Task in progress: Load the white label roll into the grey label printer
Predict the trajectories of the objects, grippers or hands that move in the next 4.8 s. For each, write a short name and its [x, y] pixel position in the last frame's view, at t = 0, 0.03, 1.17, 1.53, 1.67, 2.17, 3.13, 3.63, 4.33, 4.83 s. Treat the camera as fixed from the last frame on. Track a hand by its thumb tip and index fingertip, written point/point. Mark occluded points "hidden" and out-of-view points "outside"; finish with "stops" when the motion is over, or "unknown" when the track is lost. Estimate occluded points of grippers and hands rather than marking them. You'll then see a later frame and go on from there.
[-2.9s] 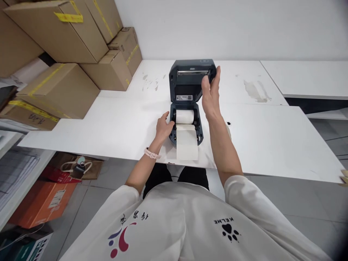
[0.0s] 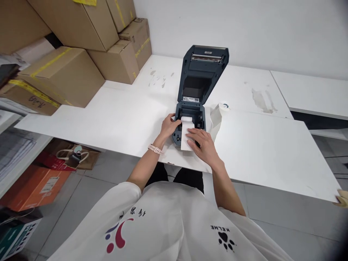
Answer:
grey label printer with hinged lid: [192, 109] [192, 109] [192, 109] [192, 109] [192, 109] [192, 109] [192, 109] [191, 123] stops
left hand: [180, 121]/[177, 115] [180, 121]/[177, 115] [184, 119]/[178, 113] [184, 119]/[179, 113] [184, 119]/[179, 113] [185, 120]/[179, 113] [169, 134]/[168, 128] unknown
right hand: [189, 141]/[183, 136] [188, 142]/[184, 136] [185, 150]/[183, 136] [184, 149]/[184, 136] [183, 150]/[185, 137] [183, 151]/[185, 137] [245, 51]/[213, 61] [198, 131]/[210, 119] [197, 130]/[210, 117] [194, 127]/[209, 113]

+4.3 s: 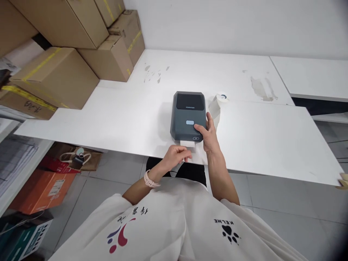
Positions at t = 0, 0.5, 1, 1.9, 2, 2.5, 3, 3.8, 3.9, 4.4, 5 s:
grey label printer with hinged lid: [189, 117] [189, 116] [189, 116] [188, 97] stops
large wide white label roll: [221, 101] [221, 101] [221, 101] [221, 101] [221, 101] [221, 101] [221, 101] [223, 91] [203, 97] [187, 109] [187, 112]
small narrow white label roll: [187, 116] [187, 116] [187, 116] [187, 116] [187, 116] [185, 118] [230, 122] [224, 122] stops
left hand: [193, 152]/[190, 160] [185, 140]/[181, 153] [186, 142]/[181, 154] [182, 115]/[175, 99] [181, 116]/[175, 99] [176, 116]/[173, 99] stops
right hand: [195, 123]/[208, 108] [192, 120]/[207, 104] [190, 120]/[206, 101] [200, 85]/[202, 68] [193, 92]/[188, 84] [187, 121]/[178, 116] [228, 128]/[226, 122] [217, 90]/[212, 81] [199, 104]/[195, 88] [180, 120]/[177, 105] [182, 134]/[178, 128]

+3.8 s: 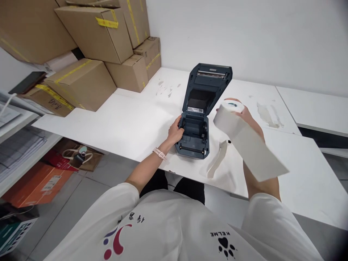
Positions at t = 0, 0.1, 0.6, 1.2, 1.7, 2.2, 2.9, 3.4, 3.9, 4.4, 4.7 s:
grey label printer with hinged lid: [196, 116] [196, 116] [196, 116] [196, 116] [196, 116] [196, 116] [196, 132] stops
large wide white label roll: [229, 115] [211, 118] [194, 126] stops
left hand: [182, 131]/[181, 115] [182, 131]/[181, 115] [182, 131]/[182, 115] [182, 131]/[182, 115] [183, 131]/[182, 115] [187, 147]/[177, 131] unknown
right hand: [224, 113]/[220, 104] [206, 123]/[204, 108] [186, 135]/[185, 120] [187, 149]/[183, 142] [186, 150]/[183, 143] [216, 122]/[212, 115] [205, 138]/[212, 125] [202, 143]/[208, 132] [203, 142]/[208, 131] [197, 137]/[214, 121] [211, 144]/[214, 132]

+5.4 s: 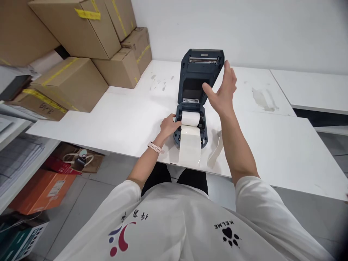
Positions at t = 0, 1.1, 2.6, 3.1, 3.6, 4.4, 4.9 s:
large wide white label roll: [190, 119] [225, 106] [220, 110] stops
left hand: [179, 123]/[177, 116] [177, 122]/[178, 118] [181, 121]/[177, 117] [183, 120]/[178, 117] [183, 120]/[177, 117] [185, 119]/[179, 116] [169, 121]/[174, 123]
right hand: [204, 85]/[220, 60] [220, 109]/[224, 96] [189, 135]/[182, 132] [181, 144]/[182, 135] [183, 146]/[182, 137] [190, 156]/[187, 135] [245, 48]/[219, 52]

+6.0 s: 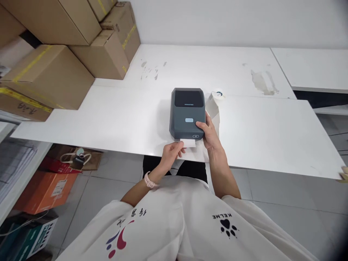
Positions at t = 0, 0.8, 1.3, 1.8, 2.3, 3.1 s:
grey label printer with hinged lid: [188, 114] [190, 112] [187, 97] stops
small narrow white label roll: [185, 115] [185, 115] [185, 115] [183, 115] [234, 122] [227, 119]
left hand: [183, 143]/[182, 154] [163, 133]/[169, 138] [179, 115]/[171, 100] [173, 116]/[171, 100] stops
right hand: [197, 122]/[204, 107] [206, 124]/[214, 103] [201, 59]/[214, 34] [185, 118]/[177, 114] [231, 128]/[227, 122] unknown

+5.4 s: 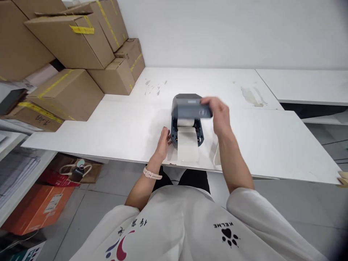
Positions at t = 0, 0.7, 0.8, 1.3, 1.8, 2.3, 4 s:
left hand: [167, 128]/[166, 125] [183, 128]/[180, 121] [183, 128]/[180, 122] [184, 137]/[172, 127] [190, 150]/[188, 159] [174, 131]/[171, 125] [181, 139]/[169, 125]
right hand: [211, 99]/[201, 100] [196, 130]/[199, 119] [196, 130]/[199, 120] [195, 129]/[201, 117] [193, 127]/[202, 112] [193, 128]/[203, 114] [202, 132]/[204, 121]

